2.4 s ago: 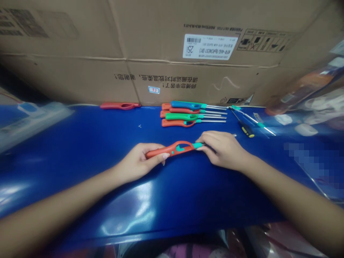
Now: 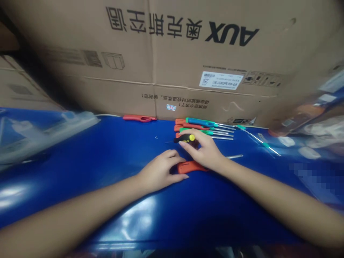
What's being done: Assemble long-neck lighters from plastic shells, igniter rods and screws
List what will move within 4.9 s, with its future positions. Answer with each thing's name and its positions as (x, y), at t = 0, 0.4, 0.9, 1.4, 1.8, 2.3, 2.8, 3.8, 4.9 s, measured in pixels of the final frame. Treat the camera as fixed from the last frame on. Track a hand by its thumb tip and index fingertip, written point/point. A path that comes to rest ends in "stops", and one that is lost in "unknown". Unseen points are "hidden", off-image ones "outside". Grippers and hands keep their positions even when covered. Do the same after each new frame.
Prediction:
black and yellow screwdriver: (184, 138) (170, 135) (180, 130) (213, 140) (215, 143) (214, 145) (218, 145) (224, 152) (225, 152)
small silver screw: (157, 138) (156, 139) (162, 139) (182, 150) (185, 153) (183, 157) (185, 161) (191, 175) (192, 174)
left hand: (188, 178)/(187, 164) (187, 178)/(188, 163) (188, 177)/(187, 162) (185, 153)/(188, 153) (186, 153)/(188, 153) (187, 156)/(187, 154) (188, 161)/(188, 158) (193, 175)/(191, 175) (193, 174)/(192, 175)
right hand: (181, 143)/(180, 137) (171, 140)/(170, 133) (187, 126)/(186, 125) (226, 133)/(219, 134) (228, 135)/(220, 137) (224, 137)/(218, 139) (229, 134)/(222, 137) (235, 141)/(229, 142) (235, 146)/(228, 142)

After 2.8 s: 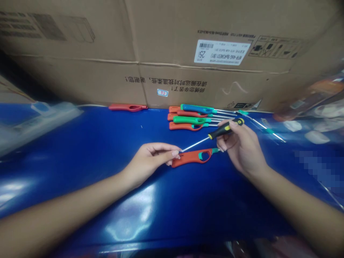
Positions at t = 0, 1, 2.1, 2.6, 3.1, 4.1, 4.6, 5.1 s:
black and yellow screwdriver: (214, 135) (223, 144) (224, 145) (222, 144) (227, 140) (209, 134) (204, 135) (197, 142)
small silver screw: (180, 153) (186, 167) (187, 167) (185, 164) (191, 167) (174, 160) (167, 164) hidden
left hand: (180, 154)/(180, 151) (185, 170)/(184, 170) (187, 169)/(186, 169) (184, 166)/(185, 166) (182, 166)/(184, 151) (179, 160)/(180, 159) (177, 167)/(182, 151) (177, 168)/(183, 155)
right hand: (229, 121)/(220, 125) (237, 129)/(229, 131) (237, 136)/(228, 131) (236, 134)/(227, 130) (224, 144)/(254, 116) (208, 134)/(234, 107) (201, 139)/(224, 111) (194, 149)/(210, 122)

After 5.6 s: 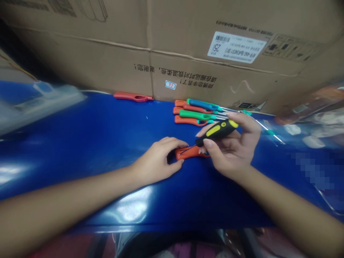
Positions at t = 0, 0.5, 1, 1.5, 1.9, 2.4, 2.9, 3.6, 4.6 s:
orange long-neck lighter: (203, 152) (204, 151) (206, 157) (209, 157) stops
black and yellow screwdriver: (210, 135) (206, 135) (208, 143) (208, 143) (211, 141) (212, 143) (210, 145) (208, 146) (208, 148)
left hand: (182, 159)/(189, 149) (182, 159)/(189, 149) (188, 168)/(193, 154) (187, 169)/(194, 158) (185, 168)/(195, 158) (185, 167)/(196, 159) (186, 167)/(195, 160) (185, 167)/(193, 161) (188, 169)/(193, 160)
right hand: (204, 142)/(225, 115) (197, 146)/(219, 113) (202, 151)/(217, 121) (220, 144)/(210, 122) (224, 141)/(210, 115) (213, 143)/(213, 120) (216, 149)/(209, 121) (215, 149)/(205, 120) (211, 152)/(202, 129)

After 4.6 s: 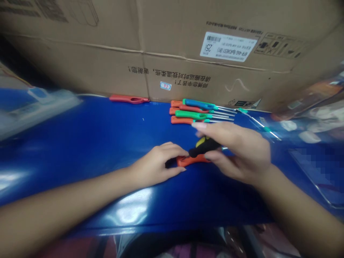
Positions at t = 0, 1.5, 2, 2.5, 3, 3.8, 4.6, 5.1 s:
orange long-neck lighter: (204, 158) (206, 156) (203, 156) (199, 158) (198, 158) (198, 158) (198, 158) (195, 159)
right hand: (203, 151)/(192, 128) (205, 143)/(193, 123) (210, 142)/(195, 120) (202, 154)/(190, 133) (202, 150)/(195, 135) (197, 150)/(193, 132) (200, 150)/(194, 137) (197, 152)/(189, 138)

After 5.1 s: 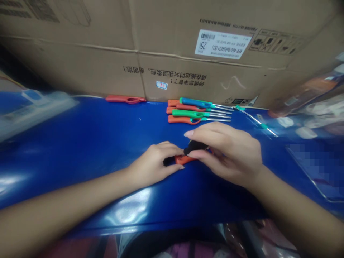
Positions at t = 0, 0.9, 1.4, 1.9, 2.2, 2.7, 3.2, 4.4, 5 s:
orange long-neck lighter: (192, 158) (197, 151) (191, 148) (201, 102) (201, 98) stops
black and yellow screwdriver: (193, 148) (240, 104) (248, 117) (250, 124) (251, 127) stops
red plastic shell half: (125, 98) (125, 98) (125, 98) (125, 98) (125, 98) (125, 98) (127, 98) (193, 143) (200, 145)
red plastic shell half: hidden hidden hidden hidden hidden hidden (127, 100) (192, 146) (197, 139)
left hand: (184, 166)/(186, 160) (170, 158)/(181, 139) (172, 149)/(178, 144) (185, 102)/(186, 100) (186, 96)/(188, 94) (181, 98)/(182, 99) (131, 103)/(128, 103) (189, 148)/(191, 136) (184, 146)/(188, 133)
right hand: (192, 151)/(183, 137) (243, 101)/(260, 84) (250, 126)/(247, 120) (230, 123)/(228, 116) (225, 124)/(220, 120) (222, 125)/(217, 119) (218, 127)/(212, 120) (209, 151)/(210, 150) (218, 135)/(222, 144)

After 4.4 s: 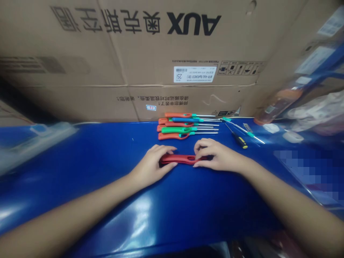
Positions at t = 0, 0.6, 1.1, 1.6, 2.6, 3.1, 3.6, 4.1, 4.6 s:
red plastic shell half: (181, 158) (187, 160) (183, 176) (184, 172) (186, 167) stops
red plastic shell half: (181, 162) (184, 155) (180, 157) (181, 156) (181, 152) stops
metal igniter rod with teal collar and white wires: (250, 134) (250, 134) (250, 134) (250, 134) hidden hidden (226, 125) (204, 144) (200, 146)
left hand: (176, 164)/(178, 152) (173, 162)/(175, 150) (175, 160)/(177, 156) (174, 169)/(182, 162) (173, 167)/(176, 166) (175, 170)/(172, 167) (178, 176)/(171, 165) (179, 174)/(174, 163) (176, 160)/(175, 154)
right hand: (194, 166)/(196, 164) (198, 150)/(205, 158) (193, 167)/(204, 168) (194, 163)/(191, 162) (227, 126)/(225, 125) unknown

